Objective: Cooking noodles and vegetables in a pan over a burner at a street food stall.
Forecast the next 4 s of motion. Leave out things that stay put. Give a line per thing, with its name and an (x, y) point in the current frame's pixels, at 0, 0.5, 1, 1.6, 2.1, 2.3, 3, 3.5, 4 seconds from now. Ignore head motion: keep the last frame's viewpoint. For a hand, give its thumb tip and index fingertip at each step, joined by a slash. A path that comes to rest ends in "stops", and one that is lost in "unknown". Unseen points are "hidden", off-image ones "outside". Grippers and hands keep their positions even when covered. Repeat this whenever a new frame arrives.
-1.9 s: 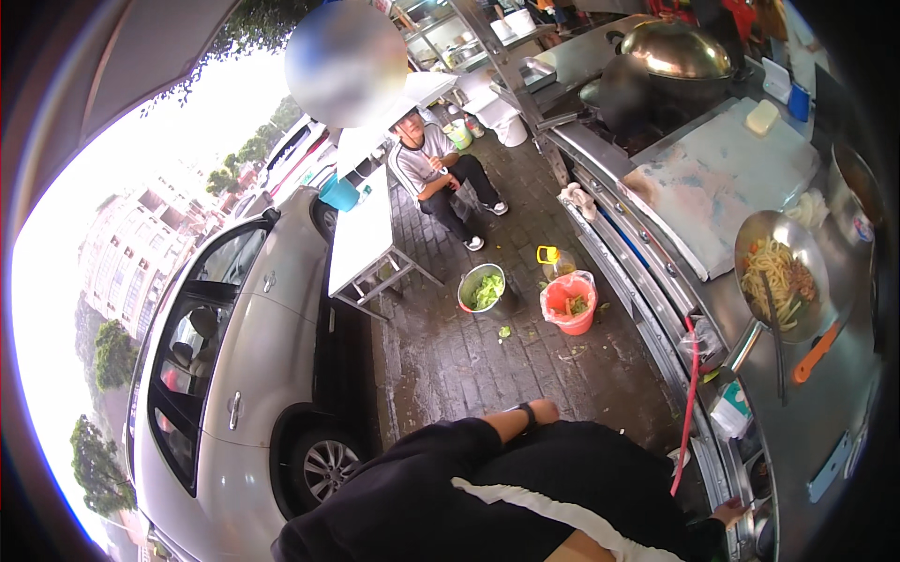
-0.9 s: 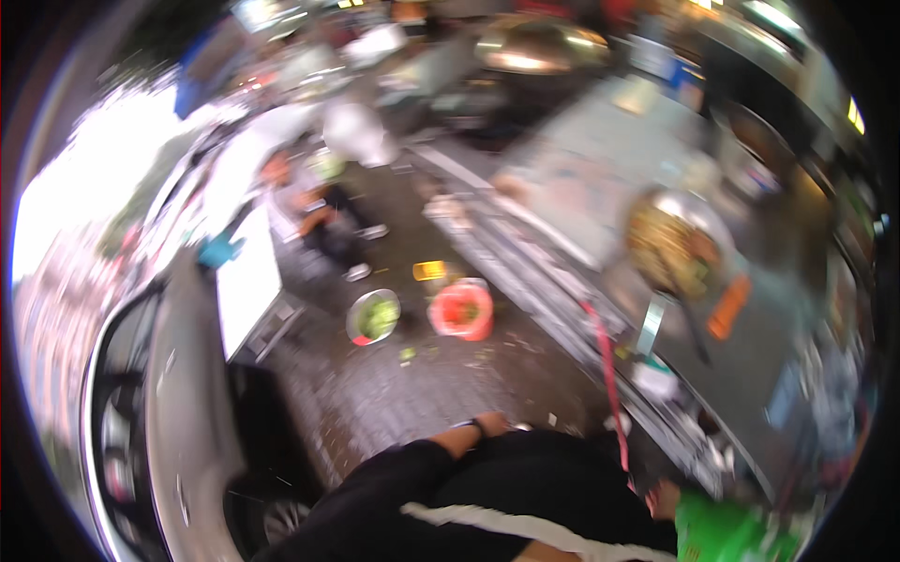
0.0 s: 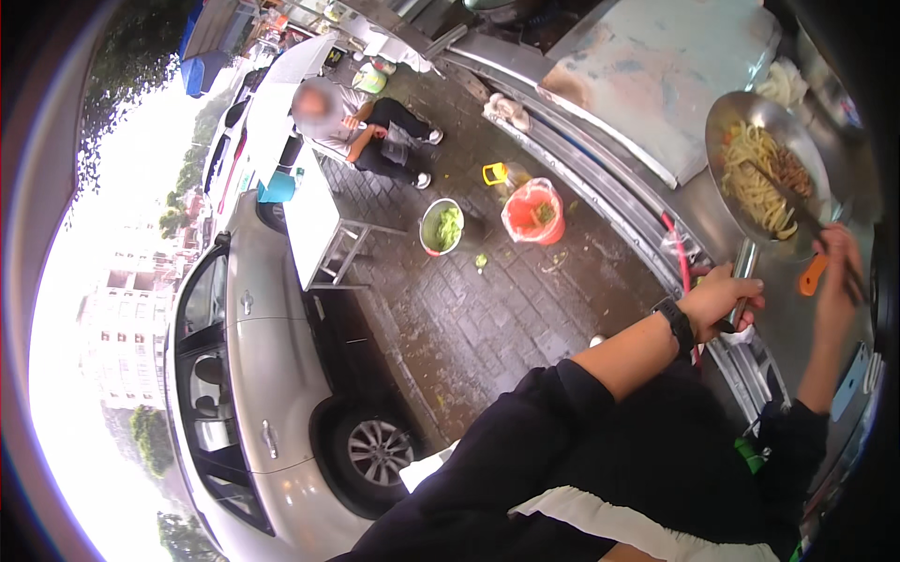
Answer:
steel pan of noodles: (766, 169) (763, 160) (778, 176) (778, 179) (779, 180) (779, 177) (784, 193) (776, 185) (783, 194)
long dark chopsticks: (807, 222) (815, 255) (822, 258) (846, 257) (843, 258) hidden hidden (857, 278) (847, 257)
left hand: (749, 284)/(748, 290) (752, 289)/(745, 291) (754, 297)/(748, 299) (755, 287)/(750, 290) (743, 304)/(746, 295) (745, 281)/(744, 283) (745, 292)/(747, 290) (740, 299)/(743, 291) (758, 292)/(750, 304)
right hand: (836, 242)/(829, 232) (851, 296)/(848, 276) (835, 276)/(836, 266) (860, 284)/(857, 270) (842, 265)/(848, 253) unknown

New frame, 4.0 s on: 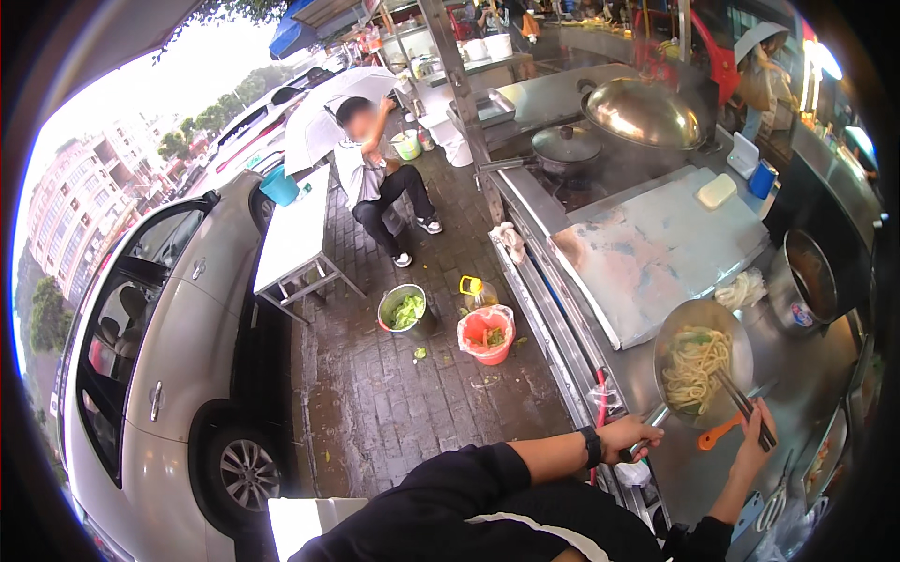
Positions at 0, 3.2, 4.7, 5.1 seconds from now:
long dark chopsticks: (744, 407) (716, 392) (715, 385) (712, 377)
glass lid with black knob: (567, 142) (541, 128) (639, 249) (639, 249)
small black wok with steel handle: (568, 157) (568, 157) (556, 158) (591, 169)
left hand: (662, 430)/(654, 438) (544, 118)/(542, 114) (488, 146)/(483, 144) (511, 189)/(507, 193)
right hand: (761, 411)/(761, 401) (753, 460)/(749, 472) (743, 379)/(748, 374) (744, 360)/(750, 356)

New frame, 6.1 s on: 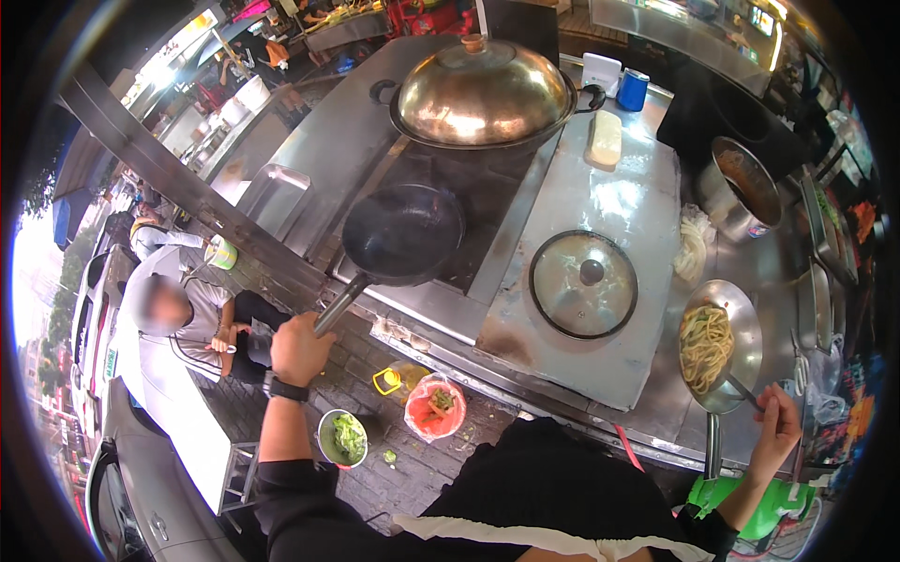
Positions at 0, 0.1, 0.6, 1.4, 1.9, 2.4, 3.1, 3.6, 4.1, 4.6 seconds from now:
small black wok with steel handle: (404, 235) (386, 240) (386, 223) (378, 237) (403, 232) (417, 212) (421, 205) stops
left hand: (331, 337)/(319, 325) (313, 334)/(303, 324) (279, 284)/(277, 273) (292, 252)/(279, 241) (326, 317)/(316, 304) (359, 311)/(344, 298) (458, 336)/(461, 337) (448, 363)/(449, 358) (328, 338)/(338, 337) (362, 289)/(319, 279)

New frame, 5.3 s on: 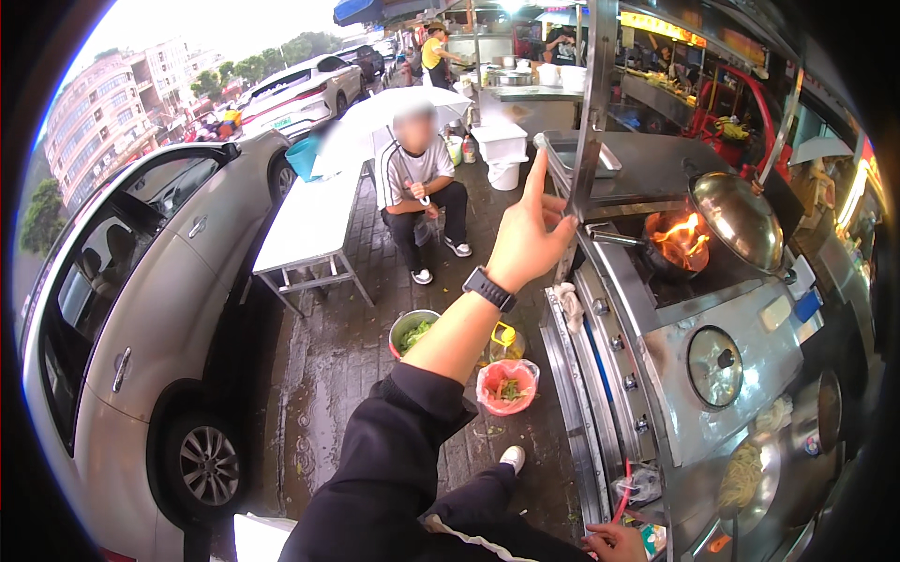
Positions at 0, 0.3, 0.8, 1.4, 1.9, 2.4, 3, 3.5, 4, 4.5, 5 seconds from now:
large cooking oil bottle: (503, 344) (503, 344) (503, 344) (503, 344) (503, 344) (507, 338) (514, 353) (501, 351) (486, 325) (503, 343) (625, 388)
yellow bottle cap: (506, 334) (506, 334) (506, 334) (506, 334) (506, 334) hidden hidden hidden hidden hidden (672, 272)
left hand: (569, 223)/(537, 154) (466, 271)/(436, 213) (397, 420)/(399, 408) (376, 512)/(377, 508) (442, 363)/(441, 356) (509, 330)/(511, 326) (517, 339)/(509, 339) (492, 347)/(493, 343) (487, 336)/(490, 327) (511, 311)/(501, 305) (675, 292)/(667, 277)
right hand: (592, 535)/(590, 527) (555, 531)/(557, 524) (487, 481)/(485, 479) (477, 445)/(478, 442) (512, 449)/(516, 443) (464, 512)/(472, 501) (451, 490)/(458, 479) (442, 509)/(444, 495) (459, 471)/(465, 470) (524, 440)/(518, 433) (608, 439)/(618, 438)

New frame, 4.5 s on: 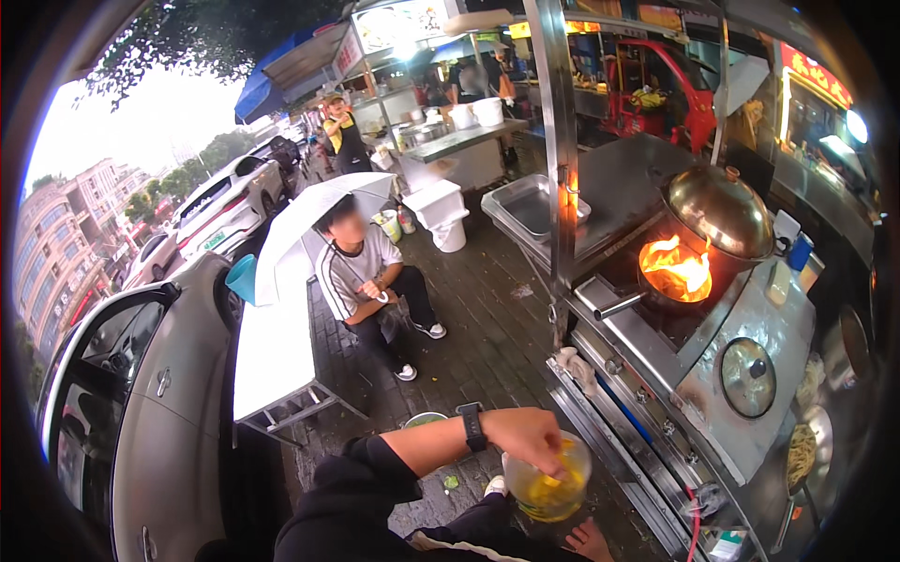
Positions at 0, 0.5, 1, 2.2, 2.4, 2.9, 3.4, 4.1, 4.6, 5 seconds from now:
glass lid with black knob: (748, 377) (748, 377) (748, 377) (748, 377) (748, 377) (748, 377) (751, 386) (687, 276) stops
large cooking oil bottle: (548, 478) (676, 472) (740, 438) (725, 402) (702, 401) (579, 471) (474, 491) (456, 525) (467, 528) (464, 515)
yellow bottle cap: hidden (733, 382) (741, 300) (741, 267) (747, 292) (606, 464) (473, 482) hidden hidden hidden
left hand: (561, 474)/(541, 458) (737, 396)/(722, 374) (749, 309)/(733, 306) (747, 276)/(731, 270) (752, 307)/(736, 290) (605, 468)/(603, 454) (490, 494)/(476, 491) (450, 513)/(445, 512) (457, 505)/(453, 508) (456, 501)/(456, 510)
right hand: (589, 527)/(580, 522) (680, 513)/(686, 501) (734, 469)/(741, 480) (734, 428)/(731, 434) (714, 448)/(700, 441) (669, 476)/(674, 481) (758, 374)/(762, 363) (688, 258)/(692, 249) (682, 260)/(688, 249) (659, 284)/(667, 288)

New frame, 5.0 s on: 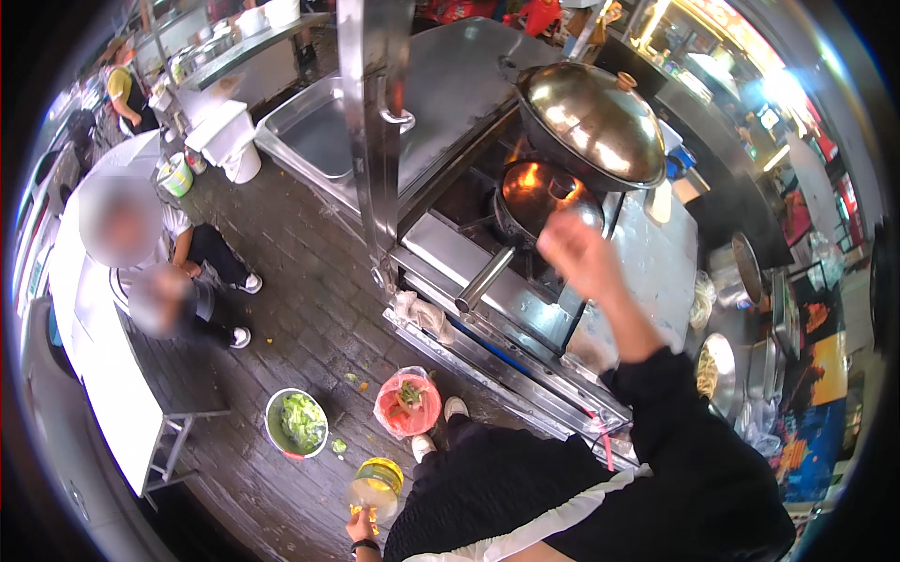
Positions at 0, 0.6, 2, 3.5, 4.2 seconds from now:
large cooking oil bottle: (375, 490) (357, 494) (380, 510) (358, 383) (359, 387)
left hand: (365, 504)/(370, 510) (351, 507)/(351, 514) (376, 530)/(376, 534) (358, 386)/(348, 391) (371, 391)/(366, 372)
right hand: (538, 239)/(545, 236) (479, 274)/(473, 276) (559, 216)/(566, 185) (524, 522)/(553, 521) (503, 515)/(528, 516)

